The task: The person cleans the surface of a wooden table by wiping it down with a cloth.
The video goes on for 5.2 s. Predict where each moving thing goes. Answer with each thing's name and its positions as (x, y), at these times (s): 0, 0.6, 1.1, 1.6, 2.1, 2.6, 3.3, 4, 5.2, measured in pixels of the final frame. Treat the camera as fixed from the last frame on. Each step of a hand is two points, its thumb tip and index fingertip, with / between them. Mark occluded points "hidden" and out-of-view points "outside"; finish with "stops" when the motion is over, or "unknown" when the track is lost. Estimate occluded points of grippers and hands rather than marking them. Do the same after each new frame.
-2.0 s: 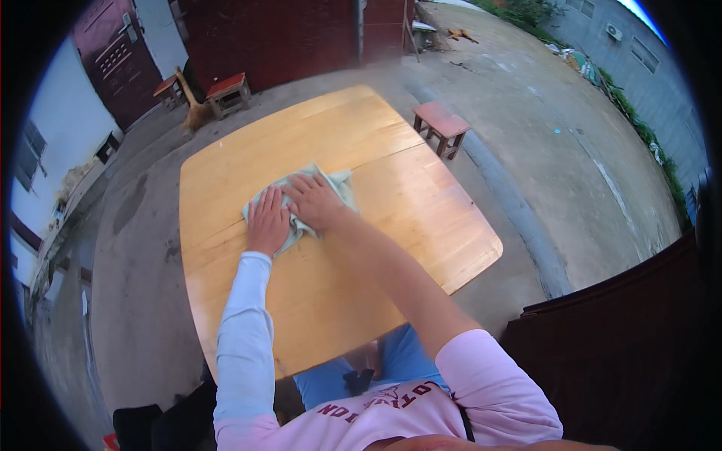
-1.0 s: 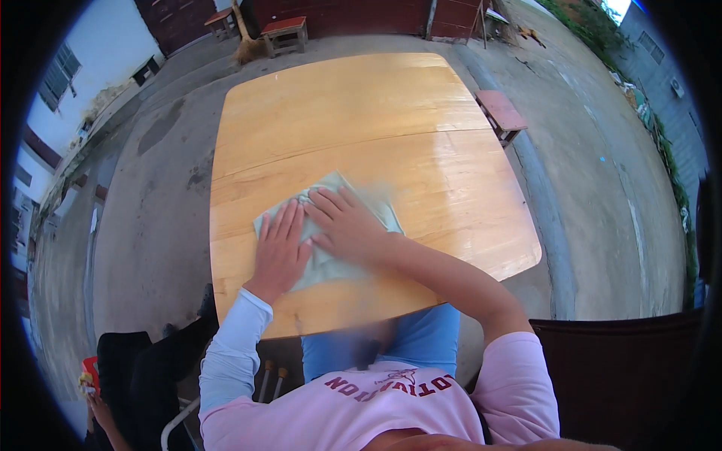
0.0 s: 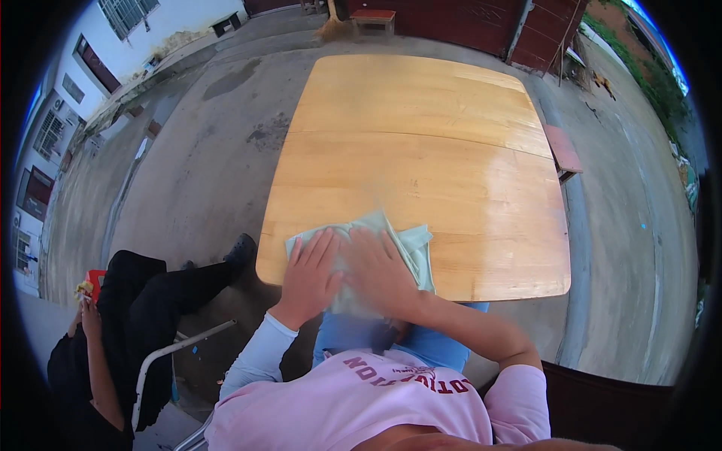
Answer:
light green cloth: (359, 262) (333, 160) (326, 206) (361, 261) (384, 154) (396, 250) (430, 166) (439, 264) (479, 197)
left hand: (339, 271)/(336, 235) (306, 158)/(306, 135) (300, 212)/(293, 186) (340, 272)/(336, 237) (372, 149)/(373, 126) (380, 255)/(381, 218) (420, 163)/(422, 136) (419, 276)/(428, 238) (467, 204)/(474, 177)
right hand: (347, 278)/(346, 243) (314, 162)/(314, 140) (306, 214)/(303, 188) (349, 281)/(346, 244) (380, 152)/(382, 136) (386, 264)/(392, 229) (427, 171)/(430, 146) (434, 274)/(440, 244) (476, 204)/(480, 179)

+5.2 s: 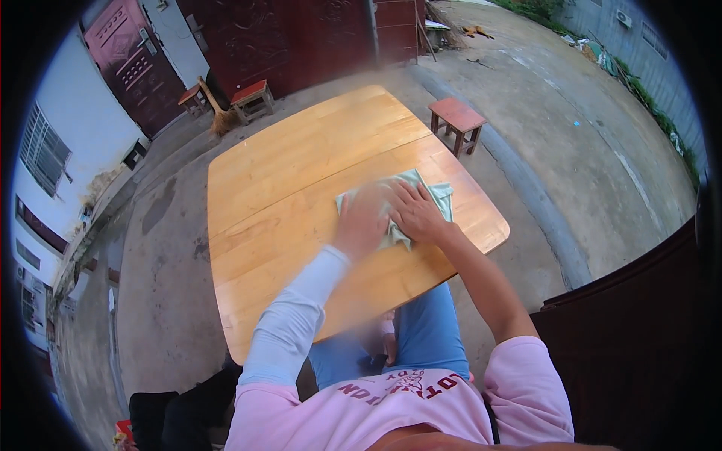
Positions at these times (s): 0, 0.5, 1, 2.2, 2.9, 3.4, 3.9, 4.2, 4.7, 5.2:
light green cloth: (393, 206) (416, 247) (415, 163) (357, 306) (266, 277) (256, 238) (299, 316) (291, 290) (272, 228) (319, 300)
left hand: (385, 219)/(379, 193) (405, 260)/(404, 227) (413, 168)/(410, 148) (354, 326)/(342, 295) (249, 292)/(235, 273) (239, 248)/(226, 234) (291, 334)/(270, 311) (281, 301)/(265, 275) (260, 230)/(253, 212) (309, 315)/(291, 288)
right hand: (392, 214)/(385, 192) (417, 254)/(413, 225) (414, 160)/(411, 145) (361, 319)/(351, 289) (253, 285)/(241, 267) (242, 243)/(235, 230) (297, 334)/(280, 309) (290, 301)/(274, 275) (266, 236)/(260, 214) (321, 313)/(302, 287)

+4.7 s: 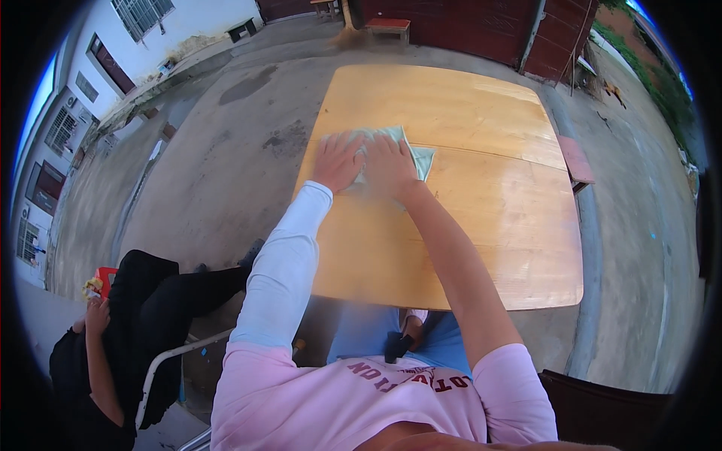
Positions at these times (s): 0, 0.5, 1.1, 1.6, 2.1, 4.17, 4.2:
light green cloth: (373, 160) (390, 254) (404, 192) (407, 173) (432, 267) (495, 193) (497, 188)
left hand: (360, 155)/(361, 134) (370, 263)/(369, 228) (387, 188)/(389, 161) (395, 169)/(392, 144) (413, 293)/(421, 248) (491, 196)/(488, 169) (492, 189)/(489, 163)
right hand: (366, 165)/(369, 141) (385, 268)/(381, 234) (396, 194)/(396, 166) (403, 172)/(403, 150) (424, 289)/(430, 253) (496, 190)/(497, 169) (497, 184)/(498, 164)

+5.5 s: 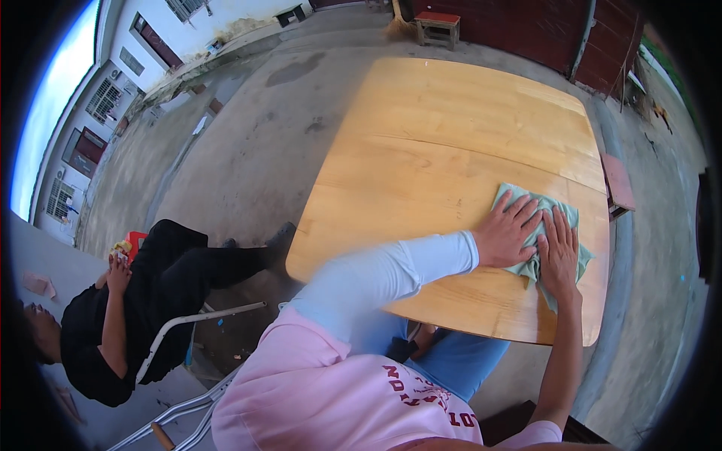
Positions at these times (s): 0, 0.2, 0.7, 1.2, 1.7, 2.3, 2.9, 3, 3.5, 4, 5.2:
light green cloth: (539, 237) (545, 212) (541, 205) (509, 294) (568, 210) (569, 238) (509, 307) (488, 297) (352, 254) (392, 221) (522, 220)
left hand: (533, 253)/(539, 214) (544, 218)/(544, 183) (533, 210)/(540, 181) (488, 312)/(511, 278) (564, 211)/(569, 182) (570, 243)/(580, 214) (496, 320)/(519, 293) (468, 321)/(490, 285) (339, 270)/(332, 237) (379, 223)/(375, 194) (516, 217)/(523, 193)
right hand: (543, 235)/(547, 212) (549, 206)/(552, 185) (541, 208)/(549, 184) (508, 306)/(526, 281) (571, 203)/(576, 183) (575, 237)/(584, 219) (508, 318)/(532, 296) (478, 314)/(502, 288) (343, 267)/(340, 235) (389, 228)/(385, 198) (520, 216)/(532, 190)

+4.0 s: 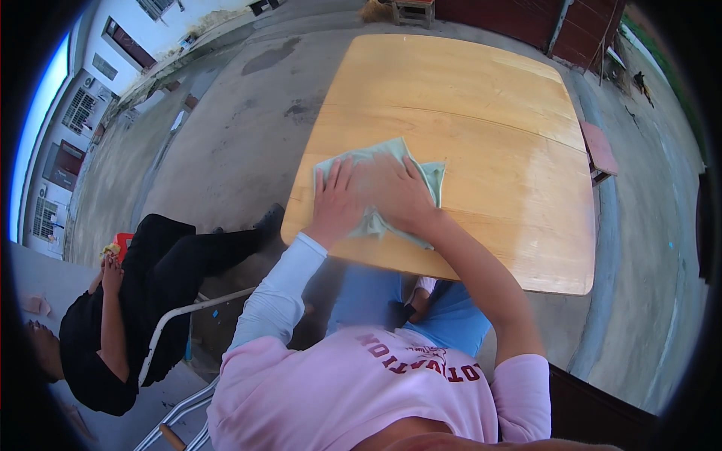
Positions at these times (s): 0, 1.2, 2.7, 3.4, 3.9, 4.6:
light green cloth: (378, 189) (504, 182) (542, 155) (552, 248) (471, 252) (350, 210)
left hand: (365, 192)/(359, 164) (499, 179)/(503, 157) (538, 148)/(537, 136) (552, 247)/(562, 222) (459, 268)/(474, 234) (331, 213)/(325, 188)
right hand: (376, 195)/(369, 167) (502, 178)/(512, 154) (541, 151)/(544, 136) (551, 251)/(567, 235) (465, 265)/(485, 238) (334, 218)/(334, 188)

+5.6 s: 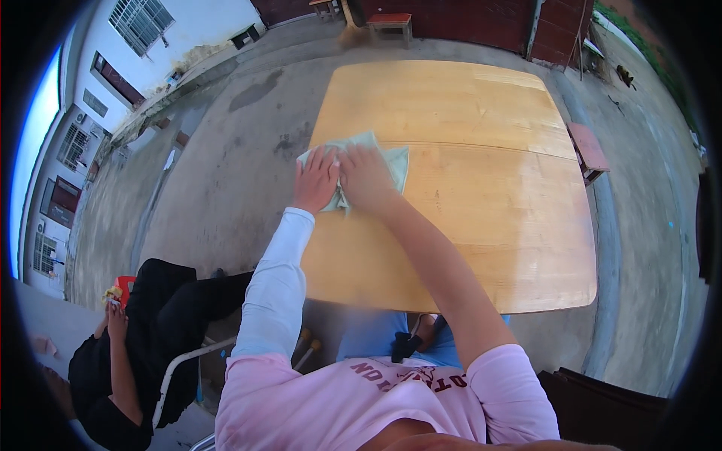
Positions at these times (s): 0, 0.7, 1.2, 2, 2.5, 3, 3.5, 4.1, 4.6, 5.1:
light green cloth: (353, 173) (402, 275) (415, 201) (430, 235) (447, 268) (466, 168) (468, 219) (494, 254) (512, 172) (513, 219)
left hand: (335, 167)/(332, 150) (390, 289)/(381, 254) (400, 196)/(400, 166) (416, 234)/(416, 201) (432, 274)/(439, 236) (454, 160)/(459, 139) (454, 219)/(458, 188) (479, 255)/(493, 223) (506, 167)/(509, 142) (502, 217)/(511, 189)
right hand: (342, 169)/(344, 153) (396, 301)/(395, 263) (404, 205)/(406, 173) (426, 245)/(428, 210) (446, 278)/(451, 241) (464, 171)/(466, 145) (469, 222)/(471, 193) (497, 254)/(504, 225) (512, 168)/(515, 146) (515, 222)/(523, 197)

